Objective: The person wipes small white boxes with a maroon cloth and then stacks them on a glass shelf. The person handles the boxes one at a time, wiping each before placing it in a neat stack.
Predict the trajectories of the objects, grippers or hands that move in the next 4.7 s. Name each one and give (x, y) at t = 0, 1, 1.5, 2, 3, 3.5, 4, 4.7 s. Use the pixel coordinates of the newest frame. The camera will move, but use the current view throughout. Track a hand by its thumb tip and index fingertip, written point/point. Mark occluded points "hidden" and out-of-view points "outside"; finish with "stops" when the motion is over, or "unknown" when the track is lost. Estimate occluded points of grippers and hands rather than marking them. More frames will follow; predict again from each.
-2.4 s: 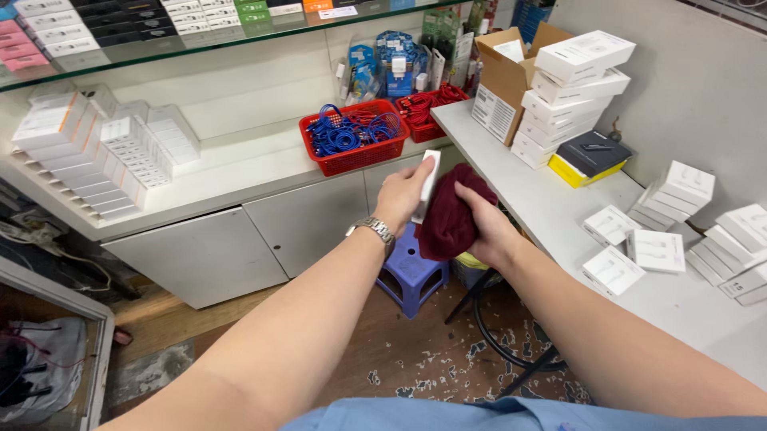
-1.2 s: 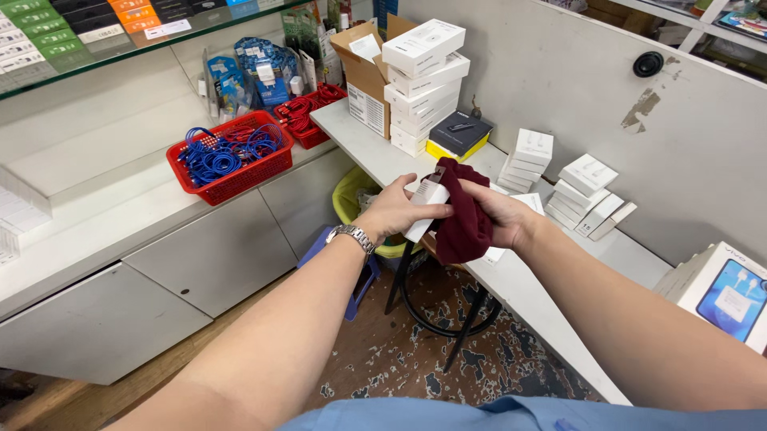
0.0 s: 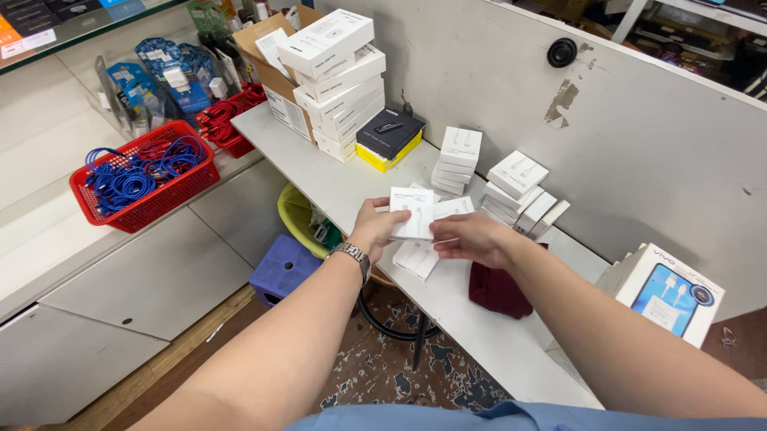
maroon cloth: (497, 291) (497, 291) (497, 291) (503, 270) (487, 223) (500, 205) (490, 207) (470, 245)
small white cable box: (412, 213) (375, 211) (366, 199) (357, 188) stops
small white cable box: (459, 212) (459, 212) (459, 212) (459, 212) (415, 160) (436, 183) (456, 186) (402, 174)
left hand: (406, 215)/(389, 203) (370, 203)/(362, 205) (369, 179)/(351, 153) (458, 242)/(463, 197) (436, 178)/(392, 140) (429, 168)/(418, 166) (440, 164)/(448, 164) (368, 163)/(387, 169)
right hand: (436, 224)/(435, 227) (387, 216)/(392, 222) (390, 184)/(393, 193) (492, 258)/(535, 246) (489, 204)/(478, 194) (496, 175)/(495, 172) (487, 177)/(486, 172) (450, 228)/(465, 204)

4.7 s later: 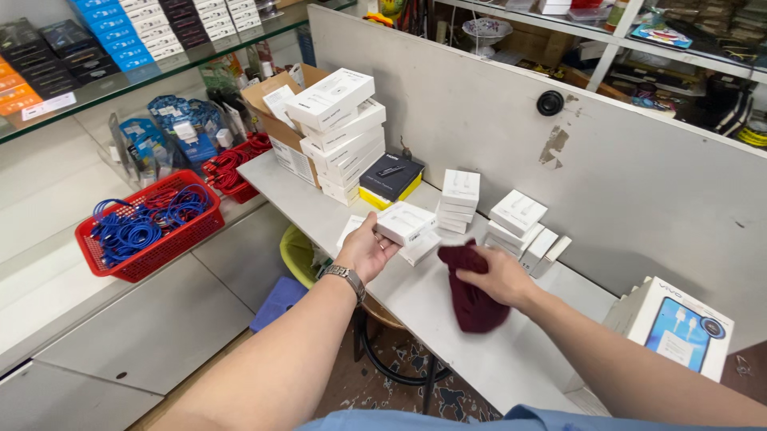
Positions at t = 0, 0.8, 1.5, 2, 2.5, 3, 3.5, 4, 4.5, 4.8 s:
maroon cloth: (475, 291) (473, 333) (478, 320) (475, 249) (457, 240) (467, 240) (462, 243) (439, 255) (454, 275) (447, 274)
small white cable box: (405, 223) (352, 231) stops
small white cable box: (421, 248) (421, 248) (421, 248) (431, 237) (425, 226) (435, 221) (428, 227) (405, 227) (400, 221) (400, 237)
left hand: (372, 212)/(390, 217) (346, 228)/(343, 214) (437, 266)/(414, 225) (435, 267)/(420, 214) (433, 240)/(423, 207) (438, 236)/(438, 221) (434, 241)/(433, 220) (387, 195)/(418, 206) (376, 191)/(411, 203) (373, 215)/(399, 224)
right hand: (454, 274)/(468, 250) (369, 240)/(374, 237) (454, 299)/(477, 269) (478, 230)/(476, 227) (450, 223)/(443, 209) (462, 220)/(459, 198) (460, 227)/(453, 202) (446, 259)/(414, 227) (443, 266)/(428, 242) (444, 273)/(438, 242)

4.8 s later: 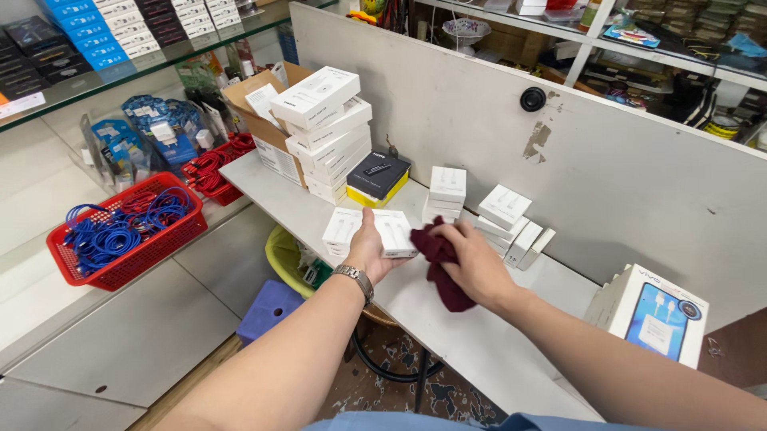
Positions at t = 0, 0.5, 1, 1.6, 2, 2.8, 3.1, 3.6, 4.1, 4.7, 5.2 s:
maroon cloth: (443, 266) (452, 255) (452, 255) (452, 255) (452, 255) (468, 292) (472, 251) (483, 254) (487, 257) (496, 272) (471, 256)
small white cable box: (393, 232) (359, 226) (349, 231) stops
small white cable box: (448, 182) (448, 182) (448, 182) (448, 182) (449, 180) (421, 248) (437, 264) (457, 264) (456, 258) (445, 222) (416, 209)
left hand: (366, 210)/(391, 219) (339, 209)/(338, 213) (333, 212)/(327, 227) (368, 181)/(362, 178) (439, 188)/(438, 194) (398, 219)/(424, 232) (427, 231)/(447, 241) (442, 226)/(473, 237) (441, 220)/(467, 239) (454, 234)/(451, 229) (415, 197)/(417, 202)
right hand: (440, 265)/(432, 234) (365, 228)/(377, 222) (361, 218)/(382, 227) (423, 204)/(424, 211) (456, 196)/(450, 196) (468, 311)/(464, 285) (480, 243)/(484, 227) (485, 244)/(495, 228) (496, 265)/(489, 239) (493, 249)/(475, 235) (481, 234)/(473, 221)

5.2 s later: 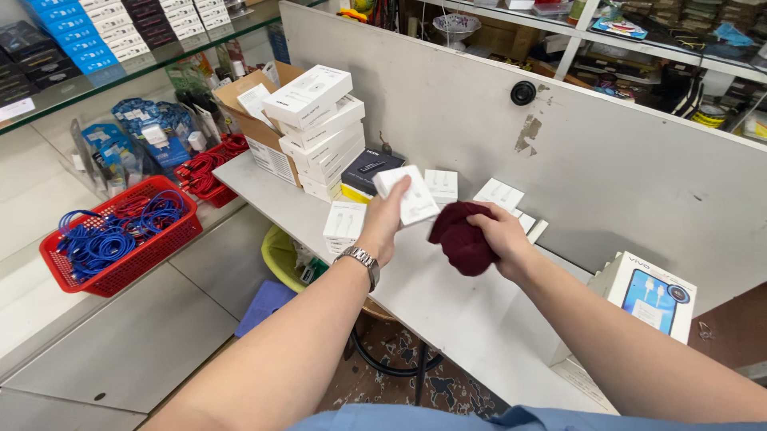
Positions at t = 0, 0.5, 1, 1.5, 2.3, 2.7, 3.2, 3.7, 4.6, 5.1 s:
maroon cloth: (463, 239) (455, 232) (449, 250) (469, 279) (469, 279) (469, 279) (463, 282) (438, 228) (438, 204) (437, 240)
small white cable box: (406, 195) (419, 233) (417, 194) (356, 204) (342, 209) stops
small white cable box: (441, 184) (441, 184) (441, 184) (441, 184) (441, 184) (435, 176) (410, 228) (413, 208) (403, 212) (401, 198)
left hand: (405, 182)/(408, 188) (424, 239)/(421, 218) (419, 194)/(398, 187) (346, 201)/(335, 194) (415, 186)/(411, 181) (412, 176)/(416, 184) (398, 213)/(400, 223) (418, 217)/(425, 208) (411, 230)/(407, 212) (403, 202)/(389, 190)
right hand: (471, 217)/(464, 204) (458, 213)/(460, 202) (450, 243)/(451, 224) (366, 212)/(368, 212) (445, 193)/(448, 193) (447, 187)/(458, 192) (440, 261)/(449, 240) (440, 228)/(438, 195) (444, 203)/(435, 182) (443, 221)/(430, 217)

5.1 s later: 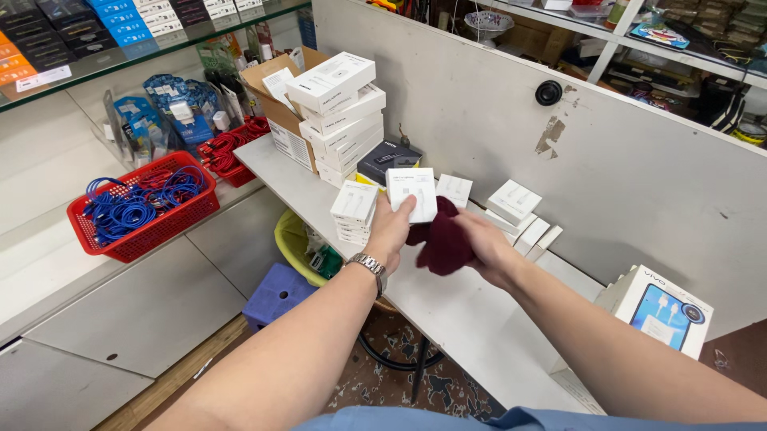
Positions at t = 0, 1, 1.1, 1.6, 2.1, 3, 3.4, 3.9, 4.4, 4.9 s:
maroon cloth: (443, 239) (449, 270) (449, 270) (462, 262) (460, 220) (473, 246) (462, 233) (477, 256) (468, 301) (468, 301)
small white cable box: (411, 194) (354, 192) (349, 192) (349, 192) (349, 192) (349, 192) (349, 192) (349, 192) hidden hidden
small white cable box: (454, 189) (454, 189) (454, 189) (455, 191) (439, 218) (424, 213) (430, 215) (428, 231) (364, 189) (357, 185)
left hand: (412, 198)/(400, 185) (369, 171)/(357, 149) (406, 172)/(407, 157) (471, 213)/(461, 185) (449, 208)/(444, 204) (414, 211)/(416, 210) (434, 232)/(431, 223) (420, 235)/(417, 233) (347, 190)/(347, 179) (347, 184)/(324, 158)
right hand: (451, 220)/(439, 215) (405, 212)/(416, 203) (423, 251)/(435, 231) (459, 255)/(474, 248) (464, 200)/(461, 202) (473, 206)/(460, 216) (447, 205)/(446, 206) (459, 237)/(467, 225) (375, 195)/(385, 189) (372, 187)/(384, 188)

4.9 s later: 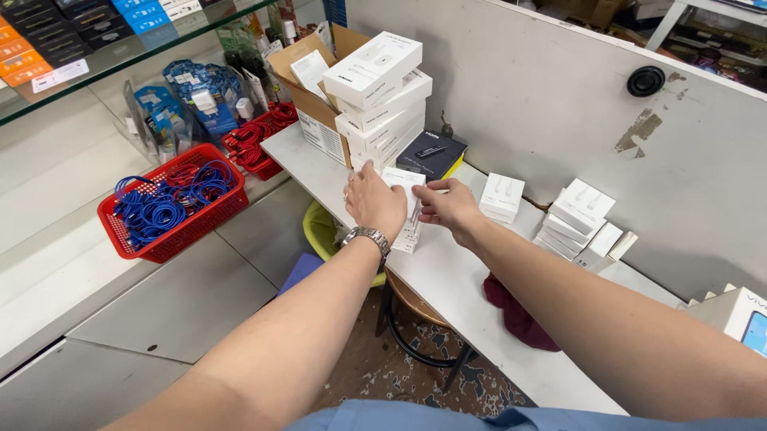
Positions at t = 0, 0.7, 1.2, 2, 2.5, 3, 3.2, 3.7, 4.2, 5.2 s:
maroon cloth: (518, 314) (518, 314) (518, 314) (570, 297) (581, 289) (571, 298) (544, 322) stops
small white cable box: (502, 194) (495, 198) (484, 209) (506, 257) (519, 278) (509, 265) (498, 251) (417, 180) (394, 189) (370, 204)
left hand: (392, 188)/(366, 159) (482, 212)/(479, 212) (478, 224)/(471, 220) (513, 266)/(516, 261) (514, 298)/(519, 266) (501, 284)/(511, 261) (489, 280)/(489, 246) (369, 153)/(368, 168) (380, 161)/(384, 177) (470, 220)/(463, 226)
right hand: (419, 191)/(430, 190) (495, 213)/(492, 212) (510, 250)/(520, 237) (568, 291)/(560, 258) (582, 263)/(568, 246) (557, 275)/(563, 260) (520, 267)/(512, 238) (436, 194)/(435, 190) (408, 187)/(404, 196) (498, 231)/(496, 242)

